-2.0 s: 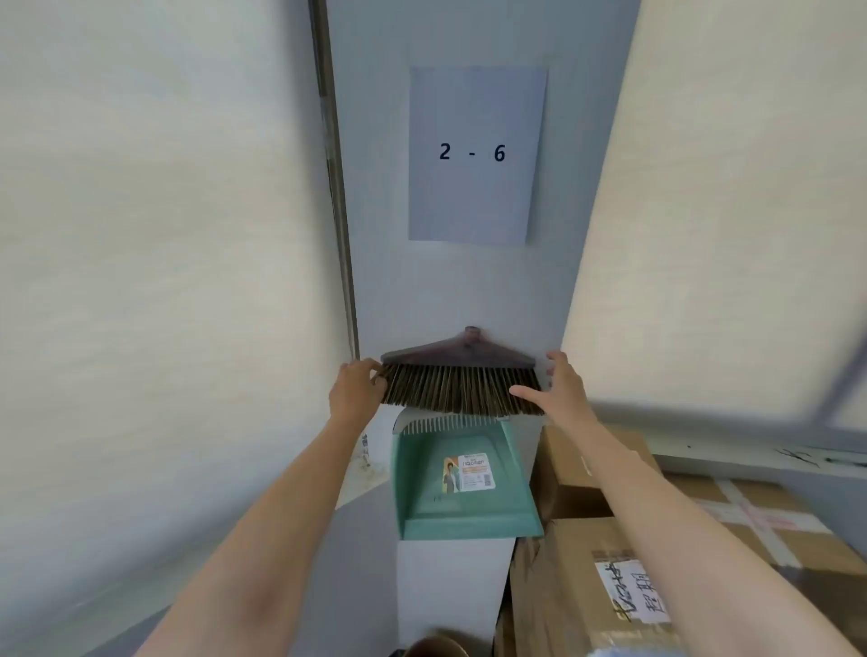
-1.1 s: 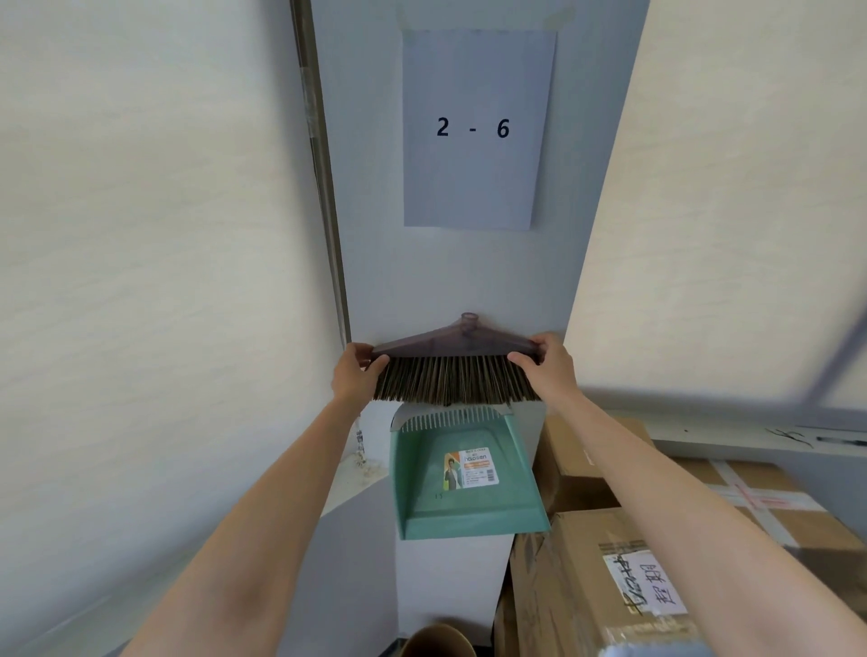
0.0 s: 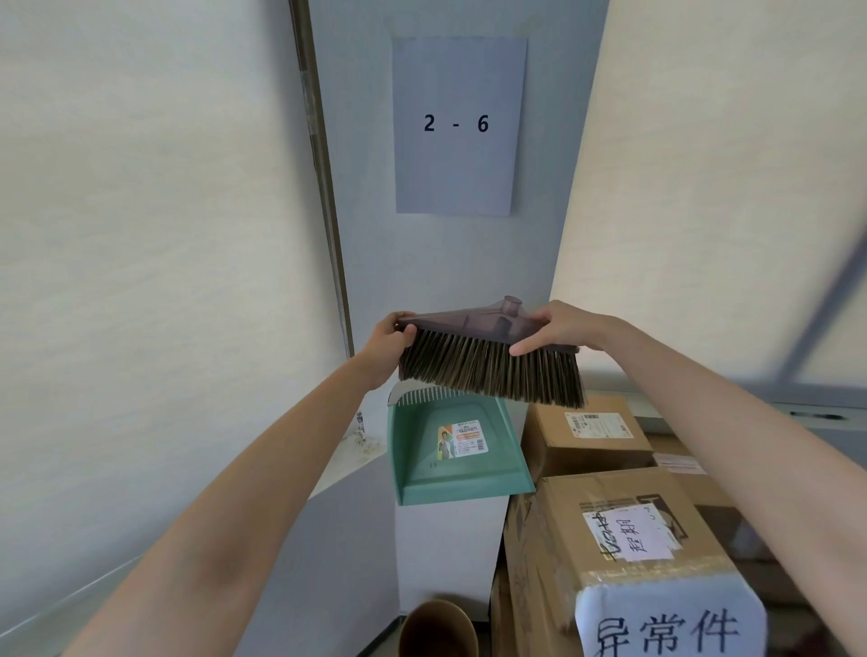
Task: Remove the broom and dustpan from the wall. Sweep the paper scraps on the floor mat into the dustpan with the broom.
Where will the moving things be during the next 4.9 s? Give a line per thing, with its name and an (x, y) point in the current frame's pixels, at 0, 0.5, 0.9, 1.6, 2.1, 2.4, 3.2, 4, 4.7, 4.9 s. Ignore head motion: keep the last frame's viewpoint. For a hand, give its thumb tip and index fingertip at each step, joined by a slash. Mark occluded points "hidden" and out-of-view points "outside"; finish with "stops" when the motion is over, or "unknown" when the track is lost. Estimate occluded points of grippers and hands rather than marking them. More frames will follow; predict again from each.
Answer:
brown broom head with dark bristles: (490, 347) (510, 354) (552, 340) (601, 368) (578, 371) (548, 360) (455, 416) (312, 528) outside outside
green dustpan: (455, 444) (455, 444) (455, 444) (457, 435) (442, 432) (430, 436) (345, 544) outside hidden hidden
left hand: (410, 330)/(417, 321) (425, 335)/(427, 327) (390, 408)/(365, 403) (403, 443)/(402, 436) (386, 436)/(387, 426) (370, 438)/(371, 429) (267, 575)/(271, 560) outside unknown
right hand: (509, 351)/(517, 345) (518, 350)/(537, 344) (557, 341)/(574, 334) (604, 368)/(619, 360) (576, 370)/(591, 360) (550, 365)/(566, 355) (461, 421)/(482, 413) (311, 540)/(360, 498) outside outside

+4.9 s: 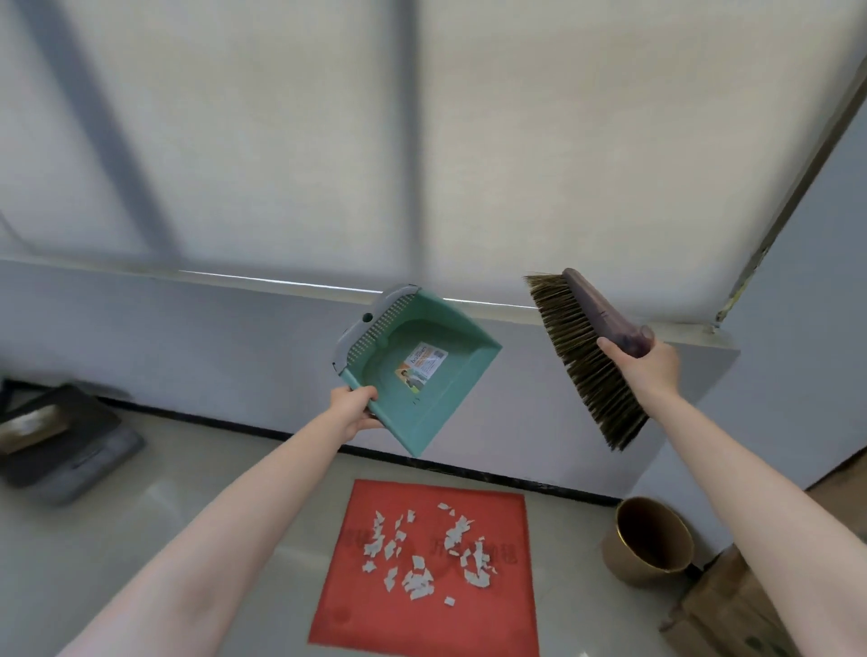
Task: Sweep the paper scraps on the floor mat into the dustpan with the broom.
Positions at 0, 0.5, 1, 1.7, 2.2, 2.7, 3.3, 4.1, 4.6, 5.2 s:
brown broom head with dark bristles: (596, 347) (561, 431) (502, 452) (453, 524) (474, 581) (501, 585) (497, 568) (441, 567) (493, 569) (461, 589)
green dustpan: (417, 366) (321, 438) (304, 479) (303, 525) (338, 560) (317, 566) stops
left hand: (376, 399)/(375, 392) (302, 487)/(294, 484) (277, 529)/(274, 523) (279, 568)/(279, 561) (329, 596)/(325, 592) (312, 598)/(308, 596) (302, 595)/(299, 592) (309, 592)/(304, 594) stops
right hand: (600, 338)/(621, 344) (568, 426)/(586, 430) (506, 447)/(525, 452) (454, 516)/(467, 529) (474, 577)/(486, 583) (499, 584)/(510, 587) (492, 570)/(502, 578) (438, 565)/(444, 570) (488, 564)/(498, 572) (459, 585)/(465, 592)

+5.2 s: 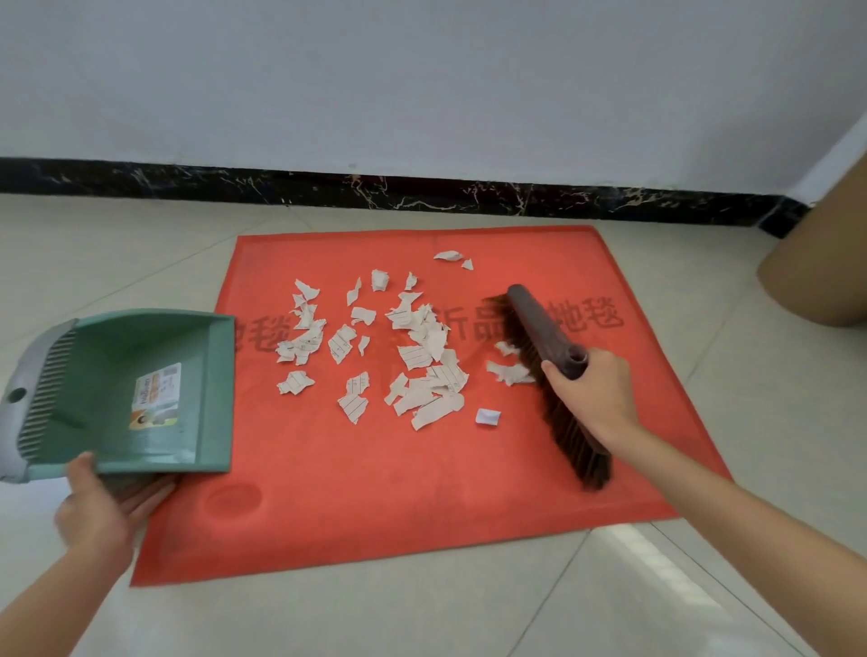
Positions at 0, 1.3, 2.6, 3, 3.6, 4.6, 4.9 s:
brown broom head with dark bristles: (555, 370) (287, 397) (355, 409) (404, 265) (415, 262) (306, 286) (353, 325)
green dustpan: (129, 394) (90, 407) stops
white paper scraps: (413, 348) (399, 347) (398, 332) (388, 344) (417, 350) (416, 362) (420, 363)
left hand: (95, 454)/(125, 462) (109, 486)/(106, 487) (143, 484)/(118, 493) (150, 488)/(130, 488) (152, 481)/(136, 481) stops
right hand: (550, 363)/(566, 376) (281, 381)/(304, 390) (344, 395)/(364, 402) (403, 251)/(422, 259) (427, 280)/(426, 260) (339, 278)/(326, 259) (398, 297)/(378, 288)

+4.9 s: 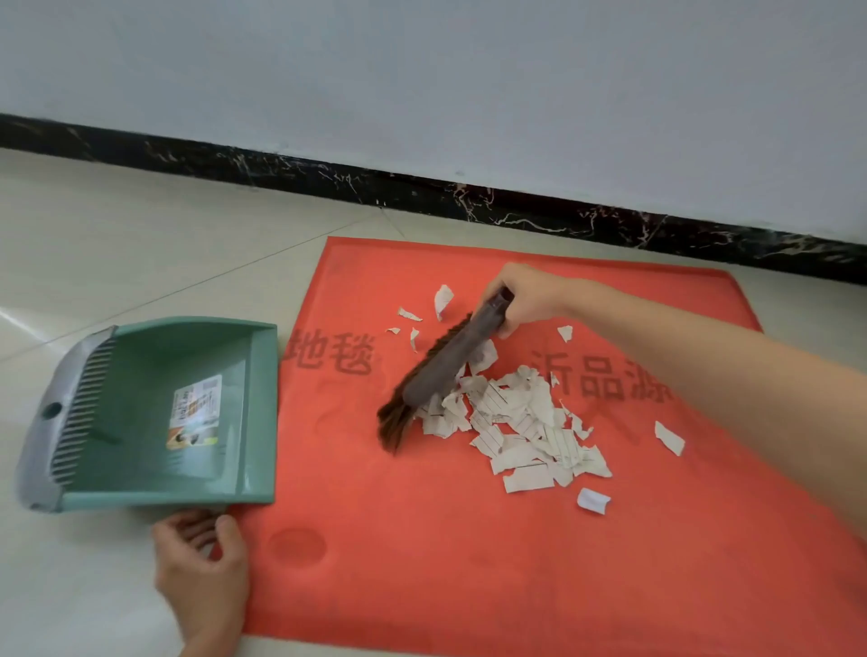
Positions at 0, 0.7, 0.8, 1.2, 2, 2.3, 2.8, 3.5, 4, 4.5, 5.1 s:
brown broom head with dark bristles: (447, 363) (428, 277) (400, 283) (417, 330) (627, 292) (606, 344) (782, 415) (616, 430) (660, 458) (589, 546) (581, 432)
white paper scraps: (519, 420) (545, 436) (545, 436) (545, 436) (545, 436) (545, 436) (545, 436) (534, 430) (532, 432) (546, 454) (549, 503)
left hand: (220, 512)/(202, 509) (217, 511)/(204, 511) (222, 508)/(210, 509) (220, 513)/(204, 514) (219, 511)/(204, 515) (219, 510)/(202, 511) (216, 509)/(204, 516) (213, 511)/(205, 516) (213, 513)/(204, 525) (220, 517)/(197, 526) (131, 550)/(150, 536)
right hand: (504, 340)/(482, 325) (495, 257)/(464, 237) (461, 264)/(432, 244) (468, 310)/(446, 293) (654, 314)/(667, 297) (626, 371)/(653, 380) (774, 411)/(795, 413) (617, 411)/(633, 441) (653, 443)/(661, 460) (635, 576)/(680, 567) (617, 445)/(636, 440)

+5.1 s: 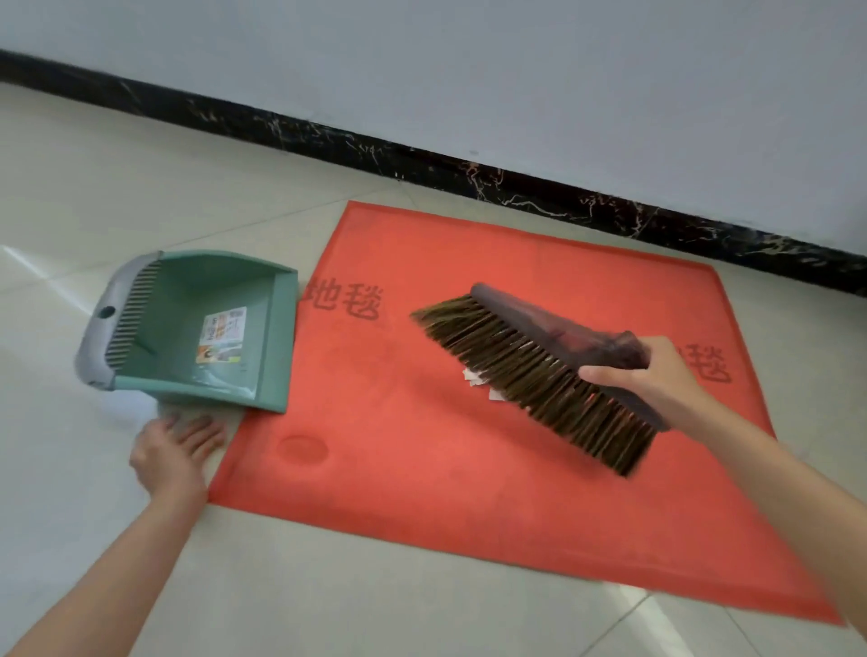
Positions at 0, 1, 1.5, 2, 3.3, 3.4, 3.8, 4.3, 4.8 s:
brown broom head with dark bristles: (553, 364) (631, 346) (641, 363) (636, 374) (509, 359) (498, 358) (459, 357) (432, 345) (522, 337)
green dustpan: (198, 332) (216, 318) (383, 344) (384, 344) (382, 344) (381, 344) (379, 343) (377, 346) (385, 343)
white paper scraps: (482, 381) (482, 381) (482, 381) (482, 381) (485, 390) (474, 387) (439, 377) (409, 384) (410, 370)
left hand: (166, 425)/(181, 420) (148, 353)/(134, 356) (349, 362)/(317, 351) (340, 331)/(316, 336) (337, 337)/(324, 325) (336, 337)/(323, 324) (332, 340)/(321, 329) (327, 354)/(318, 348) (316, 363)/(309, 353)
right hand: (582, 375)/(598, 372) (634, 326)/(649, 321) (643, 343)/(663, 335) (641, 358)/(658, 349) (502, 351)/(509, 356) (490, 353)/(496, 358) (454, 353)/(460, 356) (428, 343)/(435, 338) (529, 321)/(546, 336)

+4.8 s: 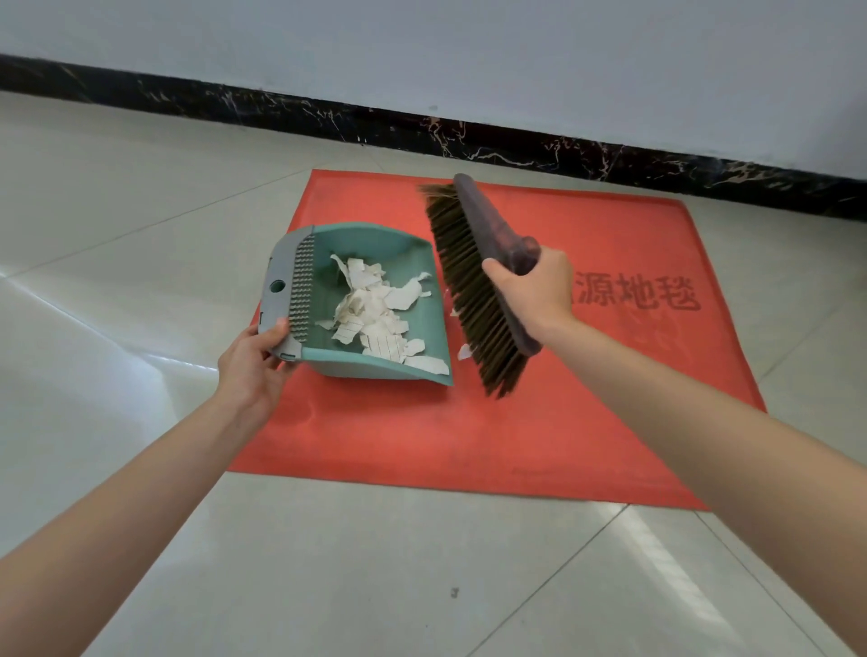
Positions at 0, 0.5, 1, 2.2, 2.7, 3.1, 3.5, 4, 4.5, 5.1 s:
brown broom head with dark bristles: (485, 278) (617, 289) (525, 318) (657, 305) (637, 335) (609, 299) (541, 319) (519, 328) (437, 369) (537, 338)
green dustpan: (358, 302) (323, 304) (327, 304) (333, 320) (338, 315) (341, 313) (335, 316) (331, 326) (334, 338) (336, 341)
white paper scraps: (374, 316) (339, 314) (343, 315) (347, 331) (352, 328) (354, 327) (349, 331) (344, 339) (351, 351) (348, 355)
left hand: (288, 325)/(281, 317) (252, 314)/(247, 306) (257, 315)/(251, 304) (268, 340)/(259, 333) (268, 339)/(262, 329) (271, 337)/(265, 326) (264, 338)/(258, 329) (258, 348)/(252, 339) (263, 368)/(255, 357) (277, 373)/(264, 352)
right hand: (490, 261)/(508, 275) (609, 282)/(623, 277) (512, 322)/(521, 323) (656, 272)/(678, 287) (629, 318)/(638, 320) (612, 286)/(620, 297) (533, 317)/(538, 320) (514, 317)/(520, 319) (429, 365)/(440, 376) (542, 322)/(575, 350)

